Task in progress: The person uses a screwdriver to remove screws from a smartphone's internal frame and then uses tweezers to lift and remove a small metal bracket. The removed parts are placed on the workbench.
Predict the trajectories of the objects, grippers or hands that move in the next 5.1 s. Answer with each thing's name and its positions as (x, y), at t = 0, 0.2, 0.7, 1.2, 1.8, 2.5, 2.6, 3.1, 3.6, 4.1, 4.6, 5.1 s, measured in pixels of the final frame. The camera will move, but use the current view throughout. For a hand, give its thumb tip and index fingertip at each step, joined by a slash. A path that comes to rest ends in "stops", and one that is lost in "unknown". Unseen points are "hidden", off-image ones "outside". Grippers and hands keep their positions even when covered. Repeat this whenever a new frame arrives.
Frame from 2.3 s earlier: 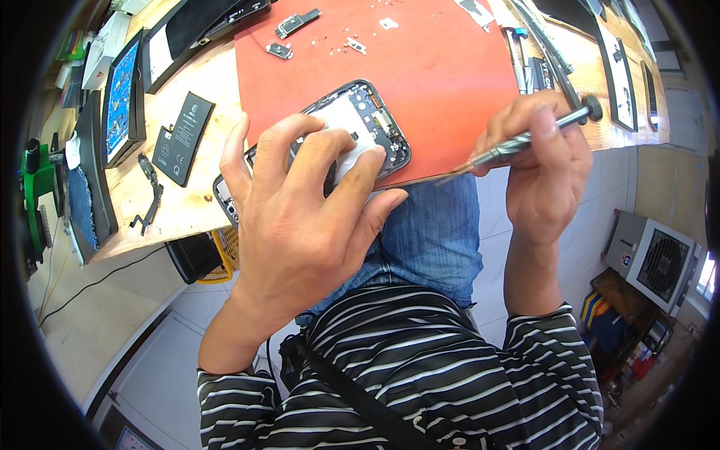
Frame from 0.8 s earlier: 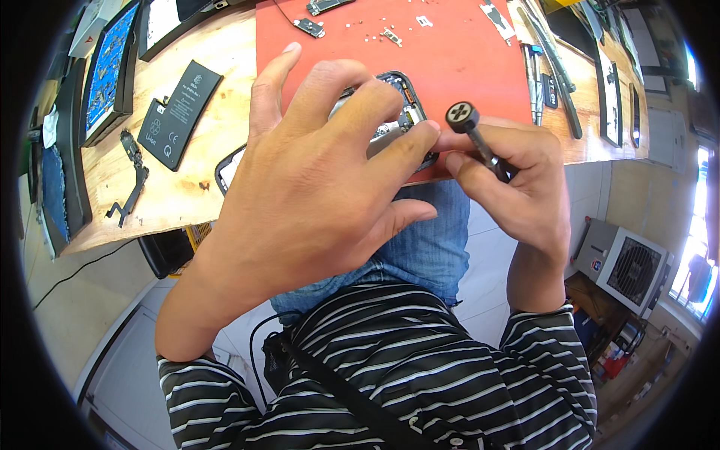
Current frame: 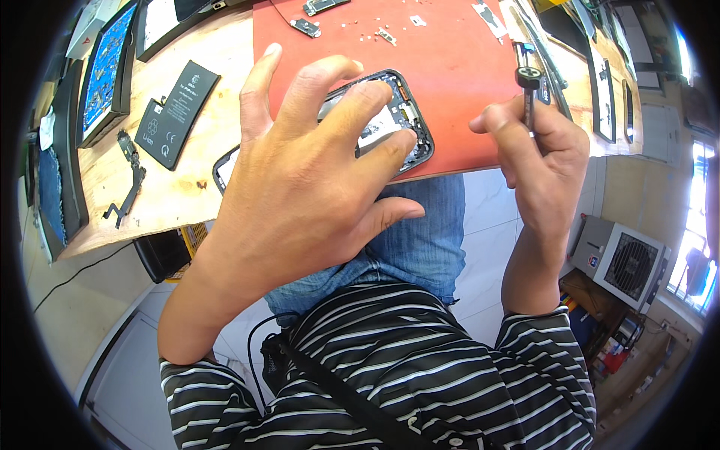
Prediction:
silver precision screwdriver with black cap: (530, 117) (503, 122) (520, 171) (494, 204) (486, 201) (499, 200) (491, 203) (490, 199) (475, 208) (457, 214) (456, 212) (460, 209)
left hand: (400, 214)/(402, 143) (399, 213)/(400, 143) (392, 196)/(398, 143) (397, 185)/(418, 136) (395, 182)/(405, 142) (394, 180)/(404, 143) (394, 179)/(405, 142) (396, 180)/(405, 142) (394, 180)/(404, 142) (392, 179)/(407, 139) (391, 177)/(409, 140) (378, 172)/(404, 144)
right hand: (477, 117)/(475, 123) (463, 124)/(460, 125) (528, 168)/(526, 154) (467, 200)/(469, 175) (465, 200)/(465, 176) (478, 192)/(473, 170) (463, 197)/(466, 174) (463, 195)/(461, 169) (448, 204)/(448, 175) (430, 219)/(427, 204) (429, 218)/(427, 202) (431, 217)/(432, 197)

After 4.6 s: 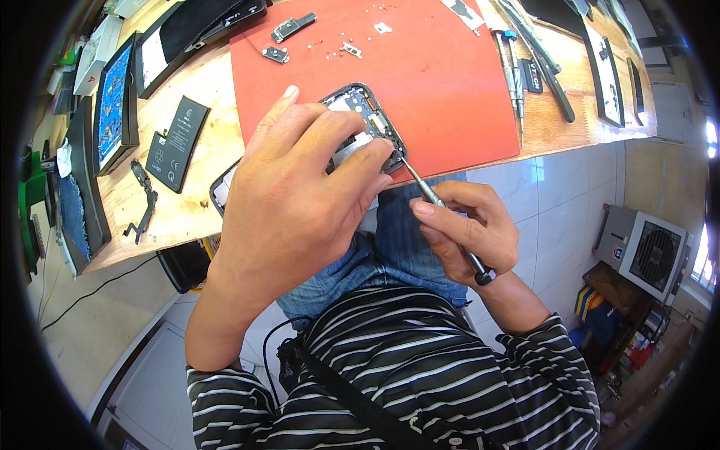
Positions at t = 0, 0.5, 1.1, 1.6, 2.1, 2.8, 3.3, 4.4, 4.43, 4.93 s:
silver precision screwdriver with black cap: (444, 215) (448, 212) (447, 207) (453, 199) (455, 196) (456, 194) (457, 193) (449, 195) stops
left hand: (374, 185)/(386, 148) (362, 181)/(382, 152) (358, 182)/(376, 158) (355, 184)/(376, 158) (352, 181)/(375, 156) (348, 184)/(374, 157) (346, 187)/(380, 155) (352, 183)/(375, 154) (352, 182)/(374, 152) (357, 179)/(370, 155)
right hand: (418, 222)/(411, 207) (421, 221)/(416, 202) (424, 221)/(421, 199) (442, 215)/(434, 188) (452, 212)/(438, 186) (455, 209)/(442, 176) (458, 212)/(442, 177) (440, 221)/(439, 181) (441, 221)/(438, 181) (447, 223)/(438, 180)

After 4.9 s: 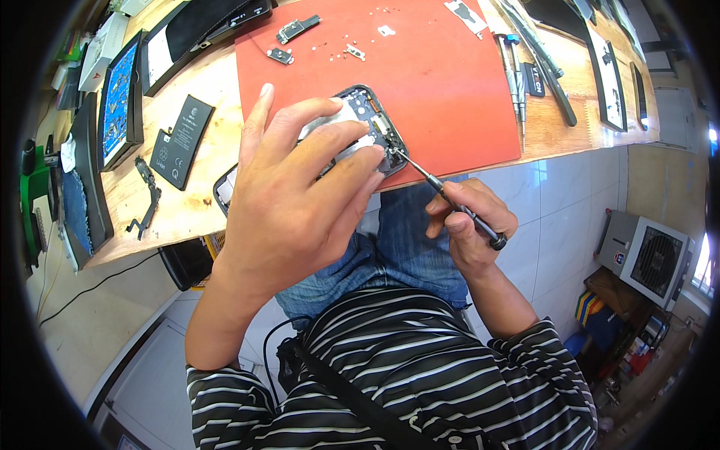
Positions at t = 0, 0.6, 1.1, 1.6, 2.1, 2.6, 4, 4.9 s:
silver precision screwdriver with black cap: (450, 197) (450, 196) (453, 198) (471, 190) (468, 186) (465, 186) stops
right hand: (447, 225)/(439, 182) (446, 222)/(438, 180) (454, 223)/(442, 181) (479, 217)/(460, 175) (462, 195)/(452, 171) (457, 197)/(448, 173) (452, 195)/(444, 175) (446, 203)/(443, 178)

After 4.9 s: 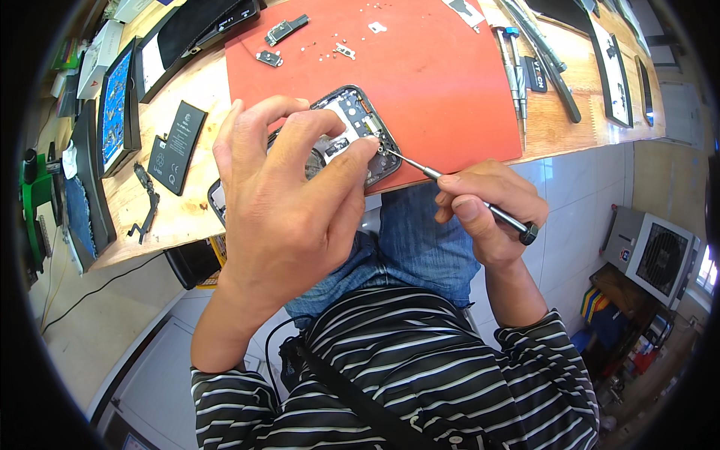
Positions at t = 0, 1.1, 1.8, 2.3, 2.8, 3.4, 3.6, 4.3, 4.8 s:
left hand: (344, 171)/(367, 145) (343, 179)/(380, 147) (345, 181)/(377, 150) (350, 178)/(371, 149) (346, 181)/(376, 149) (348, 180)/(374, 150) (346, 177)/(367, 150) (351, 178)/(375, 150) (348, 176)/(347, 157)

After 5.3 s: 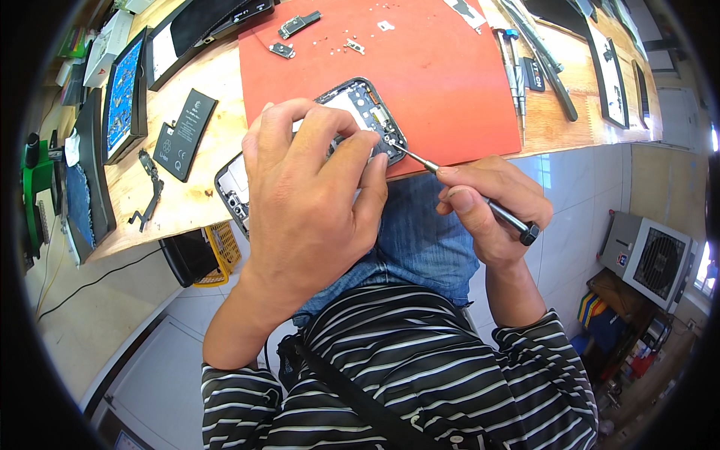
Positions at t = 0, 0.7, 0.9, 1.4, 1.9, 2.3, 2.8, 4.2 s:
silver precision screwdriver with black cap: (465, 189) (477, 183) (478, 183) (472, 183) (473, 183) (462, 186) (463, 187) (467, 183)
left hand: (365, 159)/(370, 140) (373, 149)/(375, 138) (374, 147)/(377, 135) (371, 150)/(370, 146) (353, 150)/(358, 141) (350, 170)/(374, 147) (356, 174)/(382, 142) (369, 178)/(387, 144)
right hand: (442, 192)/(441, 171) (459, 181)/(457, 162) (460, 181)/(458, 162) (452, 183)/(452, 162) (452, 185)/(452, 163) (439, 191)/(437, 167) (440, 191)/(439, 166) (447, 186)/(444, 161)

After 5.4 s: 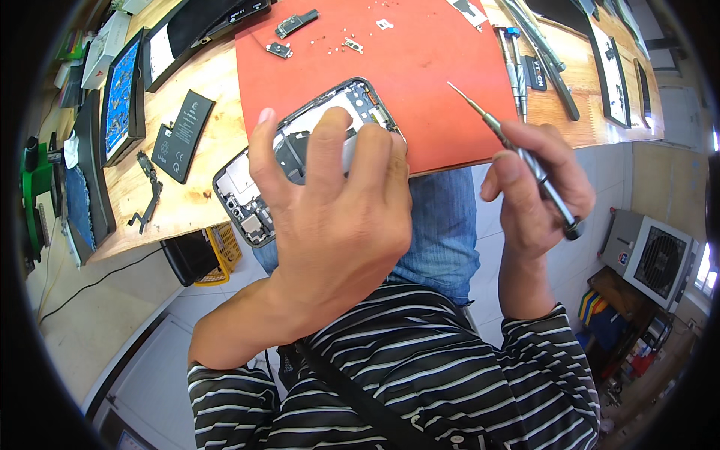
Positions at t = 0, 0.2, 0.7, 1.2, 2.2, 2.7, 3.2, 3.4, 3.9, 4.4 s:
silver precision screwdriver with black cap: (520, 154) (565, 157) (455, 139) (459, 132) (458, 130) (461, 116) (486, 106) (490, 108) stops
left hand: (384, 172)/(383, 146) (385, 178)/(384, 146) (394, 181)/(393, 143) (382, 208)/(372, 169) (389, 208)/(390, 158) (382, 192)/(388, 148) (373, 196)/(384, 149) stops
right hand: (494, 155)/(497, 129) (516, 107)/(511, 137) (419, 131)/(443, 144) (420, 133)/(441, 140) (419, 131)/(441, 139) (415, 108)/(451, 133) (471, 105)/(492, 57) (460, 113)/(492, 77) (452, 112)/(491, 85) (450, 114)/(488, 87)

